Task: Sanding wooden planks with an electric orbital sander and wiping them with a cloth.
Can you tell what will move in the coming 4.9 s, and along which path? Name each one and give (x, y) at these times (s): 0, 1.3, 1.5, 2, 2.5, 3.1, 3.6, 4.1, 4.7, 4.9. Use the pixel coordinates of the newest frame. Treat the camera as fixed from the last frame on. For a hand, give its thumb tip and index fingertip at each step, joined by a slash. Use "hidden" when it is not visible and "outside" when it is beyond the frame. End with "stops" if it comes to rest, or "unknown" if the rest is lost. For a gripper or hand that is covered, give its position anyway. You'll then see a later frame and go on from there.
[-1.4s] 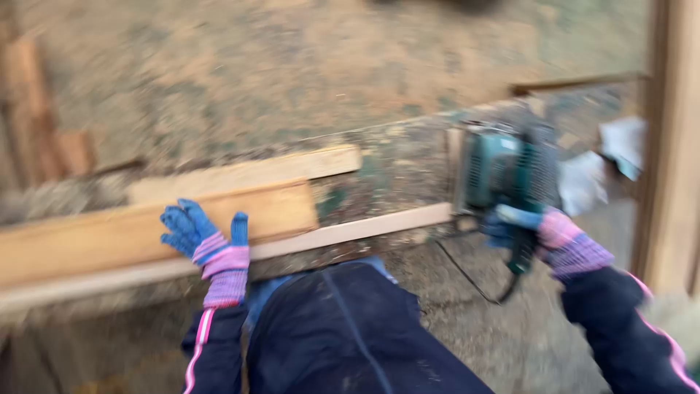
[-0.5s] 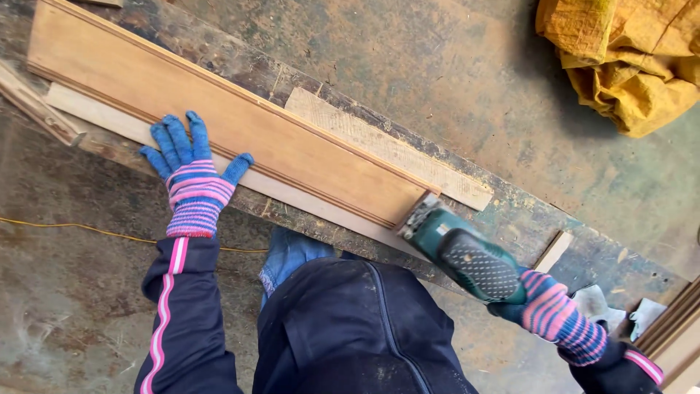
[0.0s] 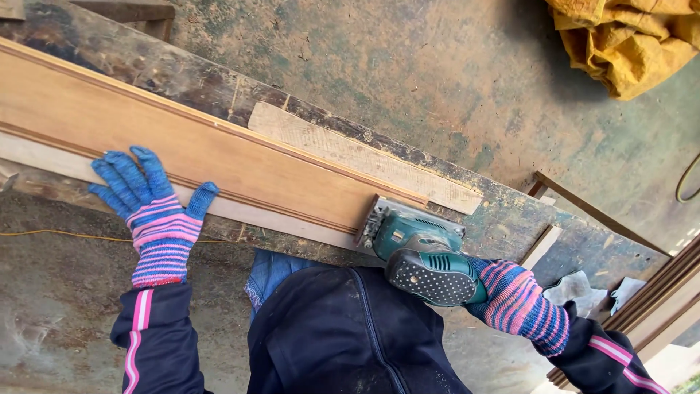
teal electric orbital sander: (421, 250) (410, 243) (404, 240) (386, 234) (389, 234) (363, 223) (297, 208) (283, 204) (288, 195) (313, 194)
left hand: (217, 187)/(134, 147) (220, 188)/(140, 149) (221, 187)/(139, 148) (218, 188)/(135, 149) (214, 192)/(133, 151) (201, 191)/(108, 151) (190, 193)/(109, 151) (70, 169)/(9, 146) outside outside
right hand: (459, 301)/(462, 274) (451, 292)/(449, 272) (444, 292)/(437, 265) (423, 284)/(417, 256) (448, 268)/(443, 247) (416, 260)/(412, 237) (331, 263)/(329, 230) (309, 262)/(315, 227) (323, 253)/(329, 221) (367, 248)/(370, 222)

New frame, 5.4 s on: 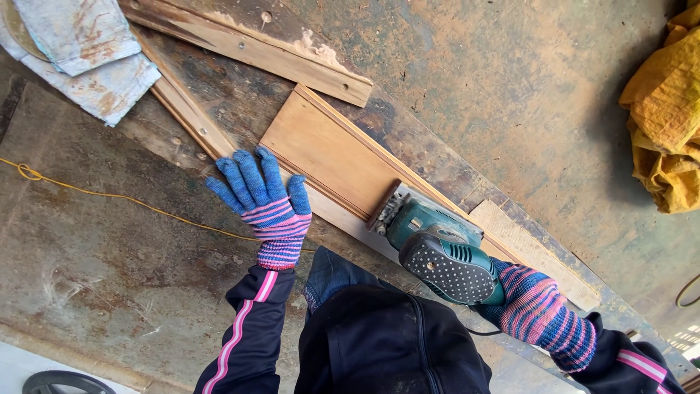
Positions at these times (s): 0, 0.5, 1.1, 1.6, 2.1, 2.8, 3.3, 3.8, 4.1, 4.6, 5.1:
teal electric orbital sander: (440, 245) (422, 229) (385, 210) (358, 190) (322, 176) (528, 276) (566, 343) (512, 326) (484, 315) stops
left hand: (300, 175)/(260, 148) (295, 177)/(256, 151) (285, 180)/(252, 154) (270, 182)/(232, 167) (270, 189)/(234, 173) (261, 159)/(215, 140) (444, 258)/(401, 223) (444, 257)/(404, 220) stops
right hand: (487, 317)/(489, 295) (466, 303)/(470, 279) (417, 286)/(426, 254) (389, 264)/(397, 236) (355, 246)/(361, 216) (560, 364)/(563, 328) outside/(601, 380) outside/(597, 385) outside/(571, 385) outside/(573, 391) outside

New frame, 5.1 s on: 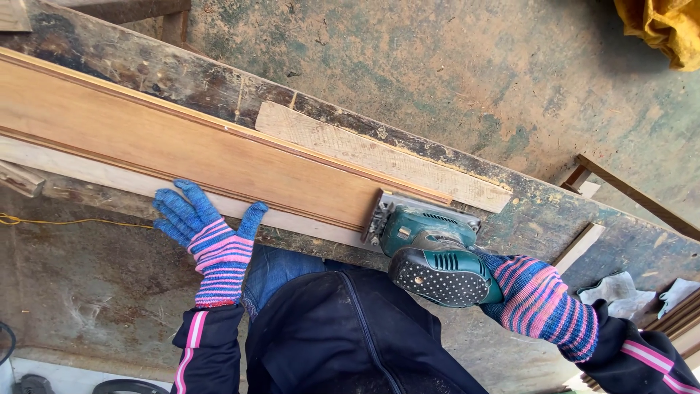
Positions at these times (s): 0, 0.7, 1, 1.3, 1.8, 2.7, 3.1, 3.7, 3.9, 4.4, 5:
teal electric orbital sander: (430, 247) (426, 243) (416, 242) (409, 238) (389, 227) (343, 206) (320, 194) (150, 177) (116, 171) (104, 174) (25, 180)
left hand: (266, 209)/(175, 182) (257, 219)/(175, 185) (253, 220)/(174, 186) (247, 222)/(169, 186) (169, 205)/(86, 186) (83, 173)/(3, 151) (76, 174)/(3, 153) (68, 182)/(16, 157) (70, 188)/(22, 161) (3, 238)/outside (77, 309)/(72, 311)
right hand: (553, 343)/(550, 321) (540, 342)/(536, 319) (530, 339)/(525, 315) (514, 328)/(509, 305) (484, 304)/(479, 281) (416, 263)/(411, 240) (376, 241)/(369, 219) (173, 223)/(168, 189) (134, 224)/(130, 190) (121, 229)/(119, 201) (38, 245)/(37, 212)

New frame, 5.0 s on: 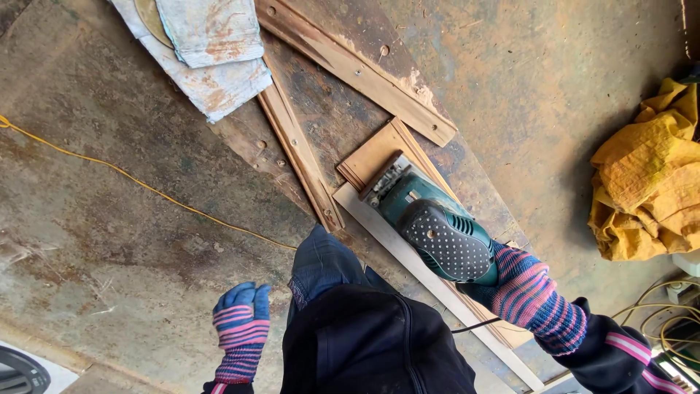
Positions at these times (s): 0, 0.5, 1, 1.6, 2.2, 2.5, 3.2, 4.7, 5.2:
teal electric orbital sander: (431, 221) (398, 159) (596, 363) (533, 350) (541, 347) (543, 349) (542, 346) (536, 328) (532, 316)
left hand: (263, 290)/(252, 289) (273, 276)/(269, 265) (375, 248)/(379, 231) (470, 340)/(476, 328) (464, 360)/(467, 348) (463, 361)/(465, 349) (459, 361)/(462, 347) (441, 349)/(441, 335) (429, 338)/(429, 324)
right hand: (461, 288)/(457, 260) (424, 246)/(428, 213) outside/(576, 386) outside/(547, 382) outside/(553, 371) outside/(554, 372) outside/(551, 373) (546, 382)/(549, 359) (541, 373)/(545, 347)

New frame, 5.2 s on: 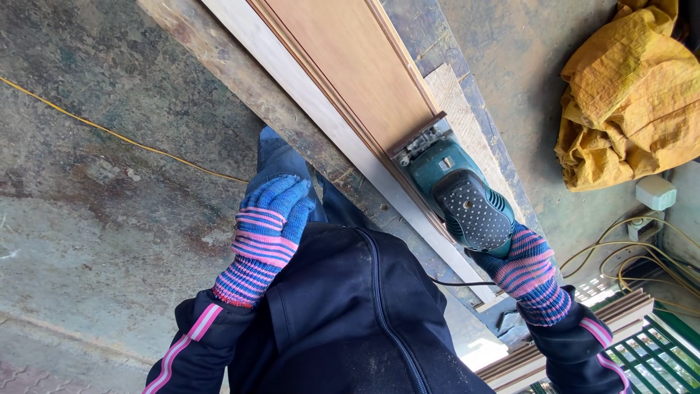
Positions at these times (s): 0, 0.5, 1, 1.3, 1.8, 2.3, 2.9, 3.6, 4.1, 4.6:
teal electric orbital sander: (459, 187) (446, 170) (439, 162) (433, 158) (424, 144) (409, 129) (384, 106) (341, 56) (309, 13) outside
left hand: (307, 208)/(305, 186) (286, 186)/(282, 167) (277, 178)/(271, 161) (272, 173)/(266, 155) (261, 164)/(254, 144) (202, 34)/outside (206, 9)/outside (196, 0)/outside (196, 2)/outside outside
right hand: (469, 256)/(475, 225) (456, 239)/(460, 211) (451, 235)/(457, 206) (446, 231)/(450, 203) (442, 218)/(456, 187) (428, 210)/(433, 178) (403, 189)/(409, 154) (363, 151)/(373, 113) (335, 123)/(345, 79) (344, 102)/(356, 53)

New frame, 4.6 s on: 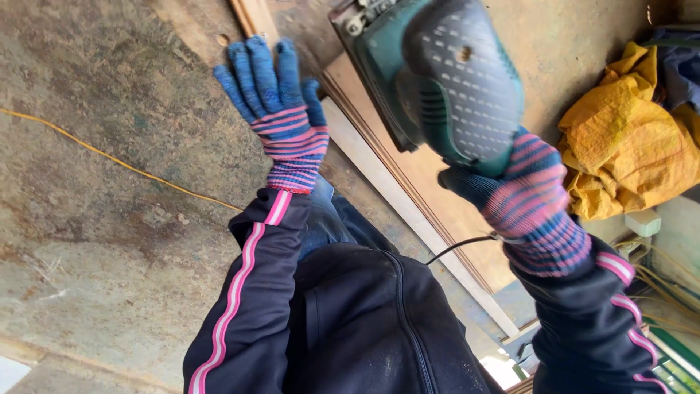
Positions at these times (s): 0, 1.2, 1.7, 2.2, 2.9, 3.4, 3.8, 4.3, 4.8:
teal electric orbital sander: (437, 77) (518, 294) (514, 293) (528, 296) (521, 282) (508, 263) (505, 249) (500, 233) (500, 220)
left hand: (313, 76)/(285, 41) (447, 227)/(444, 191) (445, 226)/(447, 193) (448, 230)/(456, 198) (429, 212)/(427, 173) (417, 197)/(409, 156) (394, 166)/(370, 120) (358, 89)/(315, 27) (367, 55)/outside
right hand: (445, 184)/(454, 146) (527, 341)/(532, 325) (524, 343)/(527, 319) (539, 342)/(538, 317) (533, 330)/(533, 309) (525, 315)/(527, 296) (519, 303)/(520, 283) (517, 289)/(520, 262) (513, 276)/(515, 249)

